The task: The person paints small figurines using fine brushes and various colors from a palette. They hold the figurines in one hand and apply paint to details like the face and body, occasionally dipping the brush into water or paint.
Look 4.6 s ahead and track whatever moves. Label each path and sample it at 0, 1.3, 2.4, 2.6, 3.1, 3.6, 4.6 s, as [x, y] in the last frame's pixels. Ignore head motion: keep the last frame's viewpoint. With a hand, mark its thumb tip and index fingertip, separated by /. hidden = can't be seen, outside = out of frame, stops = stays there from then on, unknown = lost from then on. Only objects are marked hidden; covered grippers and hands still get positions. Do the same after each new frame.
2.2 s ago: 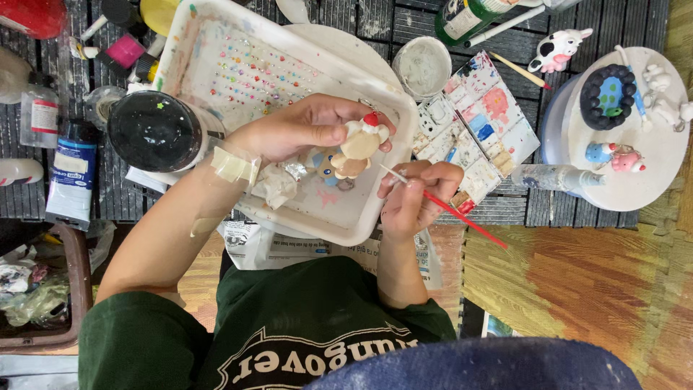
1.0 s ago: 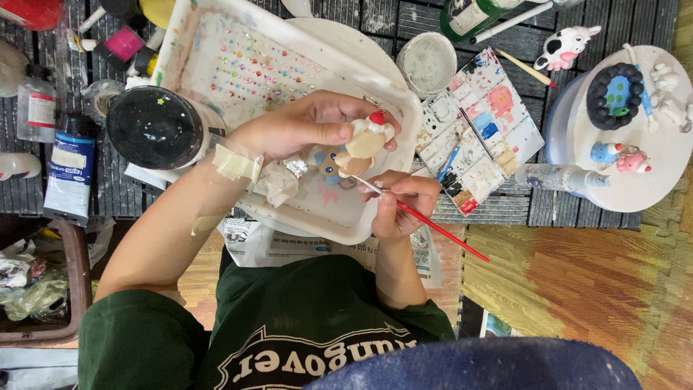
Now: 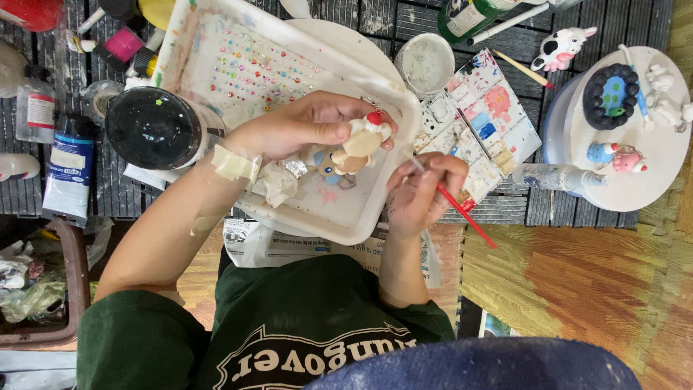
red-handled fine paintbrush: [453, 202] [415, 172] [453, 133] [458, 133] [456, 151] [459, 174] [442, 179]
beige figurine with red top: [361, 143] [370, 122] [360, 120] [360, 116] [383, 115] [397, 135] [388, 135]
white paint-speckled tray: [287, 115] [287, 115] [287, 115] [287, 115] [273, 109] [271, 108] [261, 117]
left hand: [345, 136]/[387, 129] [372, 153]/[371, 107] [368, 145]/[365, 101] [370, 138]/[364, 92] [381, 138]/[381, 97] [392, 153]/[402, 117] [364, 171]/[381, 120]
right hand: [431, 170]/[431, 161] [379, 157]/[407, 104] [418, 87]/[434, 81] [423, 86]/[439, 83] [440, 104]/[452, 105] [451, 129]/[459, 132] [426, 135]/[433, 136]

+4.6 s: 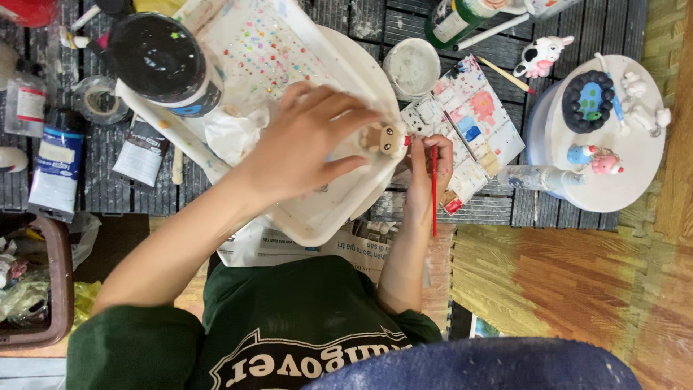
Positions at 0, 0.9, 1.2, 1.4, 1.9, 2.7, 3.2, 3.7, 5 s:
red-handled fine paintbrush: [434, 182] [339, 204] [346, 197] [357, 202] [362, 212] [355, 214] [344, 209] [388, 193] outside
beige figurine with red top: [383, 140] [375, 124] stops
blue-eared figurine: hidden [315, 158] [317, 159] [325, 172] [330, 184] [321, 182] [312, 182] [303, 175] [320, 186]
white paint-speckled tray: [265, 108] [265, 108] [264, 115] [267, 116] [276, 126] [255, 133] stops
left hand: [362, 167]/[377, 119] [272, 206]/[265, 180] [280, 201]/[272, 175] [280, 204]/[274, 177] [308, 212]/[301, 184] [305, 196]/[303, 182] [303, 201]/[294, 161] [313, 196]/[297, 156] [328, 214]/[311, 159]
right hand: [419, 141]/[426, 142] [318, 179]/[346, 153] [322, 182]/[345, 157] [338, 193]/[352, 165] [351, 197]/[357, 175] [344, 180]/[360, 172] [335, 178]/[345, 175] [368, 166]/[356, 154] outside

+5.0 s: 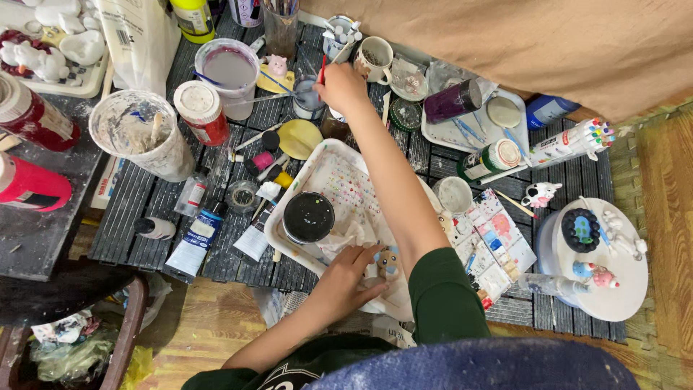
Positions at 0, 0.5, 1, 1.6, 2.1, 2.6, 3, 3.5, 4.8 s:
red-handled fine paintbrush: [322, 74] [344, 58] [343, 61] [360, 57] [403, 237] [381, 231] [405, 223] [332, 250] [355, 219]
blue-eared figurine: [387, 262] [385, 262] [386, 261] [386, 260] [365, 244] [365, 244] [365, 244] [365, 244] hidden
white paint-speckled tray: [355, 225] [355, 225] [355, 225] [355, 225] [355, 225] [355, 225] [355, 225] [342, 197] [338, 202]
black-lidded jar: [309, 219] [309, 219] [309, 219] [309, 219] [309, 219] [309, 219] [309, 219] [281, 180] [286, 196]
crumpled white tissue: [346, 236] [346, 236] [346, 236] [346, 236] [337, 228] [332, 232] [329, 230] [320, 218] [320, 218]
left hand: [383, 289]/[379, 244] [381, 286]/[377, 245] [381, 285]/[377, 246] [378, 287]/[376, 250] [338, 253]/[328, 230] [328, 250]/[321, 222] [324, 247]/[314, 225] [298, 205]/[254, 166] [303, 227]/[267, 180]
right hand: [315, 88]/[322, 85] [337, 59]/[343, 59] [337, 67]/[345, 54] [351, 60]/[358, 58] [383, 236]/[386, 235] [366, 227]/[373, 231] [385, 217]/[382, 220] [321, 252]/[322, 233] [342, 221]/[351, 221]

